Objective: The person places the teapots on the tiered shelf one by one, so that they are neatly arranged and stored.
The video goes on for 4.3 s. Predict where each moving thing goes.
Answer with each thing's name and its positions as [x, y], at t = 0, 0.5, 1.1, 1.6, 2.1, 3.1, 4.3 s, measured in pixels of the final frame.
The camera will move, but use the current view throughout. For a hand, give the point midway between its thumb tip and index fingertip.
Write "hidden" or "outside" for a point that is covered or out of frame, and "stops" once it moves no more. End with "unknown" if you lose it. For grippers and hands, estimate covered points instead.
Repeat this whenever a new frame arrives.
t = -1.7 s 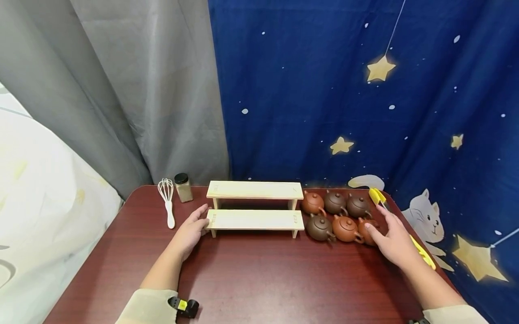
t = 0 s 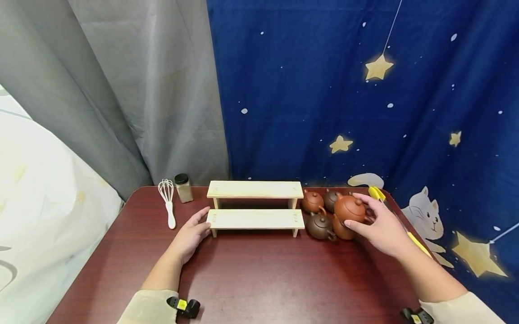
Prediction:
reddish-brown clay teapot: [349, 210] [291, 198] [240, 183] [232, 181] stops
right hand: [346, 207] [285, 196] [233, 182] [225, 179] [255, 188] [343, 217] [343, 221]

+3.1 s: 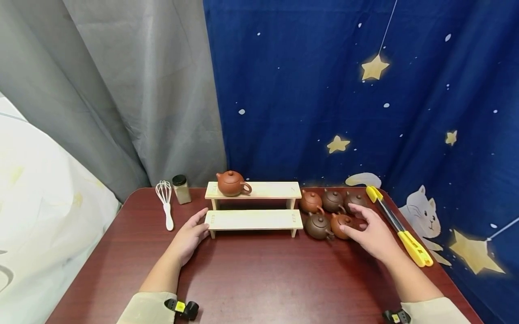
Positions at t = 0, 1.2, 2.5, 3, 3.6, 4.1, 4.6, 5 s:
reddish-brown clay teapot: [342, 227] [346, 221] [281, 196] [266, 184] [259, 182] stops
right hand: [341, 216] [341, 221] [274, 195] [258, 184] [252, 181] [260, 178] [282, 195] [303, 208]

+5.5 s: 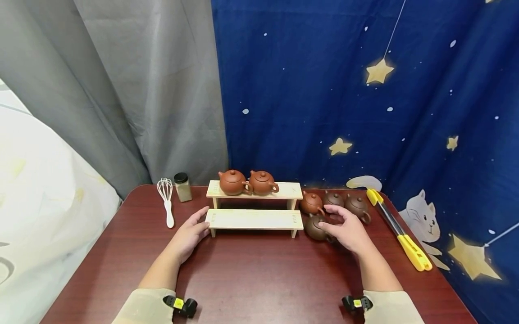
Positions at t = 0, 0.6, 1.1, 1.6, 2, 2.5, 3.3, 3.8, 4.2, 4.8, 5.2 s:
dark brown clay teapot: [316, 228] [318, 227] [318, 227] [320, 221] [311, 202] [293, 185] [288, 182] stops
right hand: [318, 215] [314, 224] [315, 225] [316, 217] [308, 200] [290, 182] [283, 180] [287, 180] [303, 186] [348, 196] [354, 196]

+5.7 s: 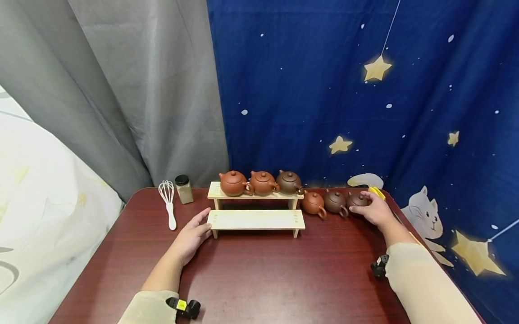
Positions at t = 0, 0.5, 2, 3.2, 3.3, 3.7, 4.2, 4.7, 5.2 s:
dark brown clay teapot: [357, 203] [357, 204] [315, 215] [242, 216] [239, 215] [232, 214] stops
right hand: [352, 201] [352, 202] [309, 214] [235, 214] [232, 214] [224, 212] [229, 212] [257, 217] [303, 216]

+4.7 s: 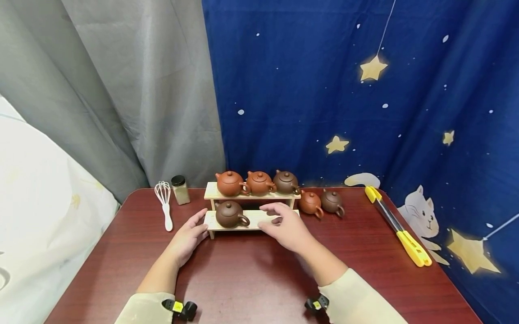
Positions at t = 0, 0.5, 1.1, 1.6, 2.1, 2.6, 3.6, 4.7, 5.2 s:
dark brown clay teapot: [332, 202] [332, 202] [332, 202] [332, 201] [332, 200] [335, 200] [321, 211] [265, 214] [259, 214]
right hand: [254, 217] [300, 216] [328, 198] [330, 194] [326, 197] [328, 197] [314, 208] [257, 211] [251, 210]

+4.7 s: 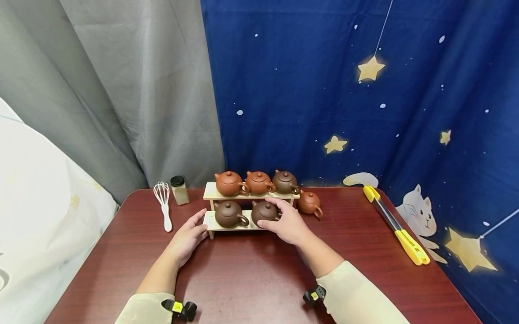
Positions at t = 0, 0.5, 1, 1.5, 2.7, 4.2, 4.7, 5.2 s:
reddish-brown clay teapot: [309, 202] [309, 202] [309, 202] [309, 202] [309, 202] [316, 208] [310, 213] [294, 214]
right hand: [257, 210] [251, 210] [253, 211] [279, 216] [311, 201] [311, 205] [304, 211] [289, 212]

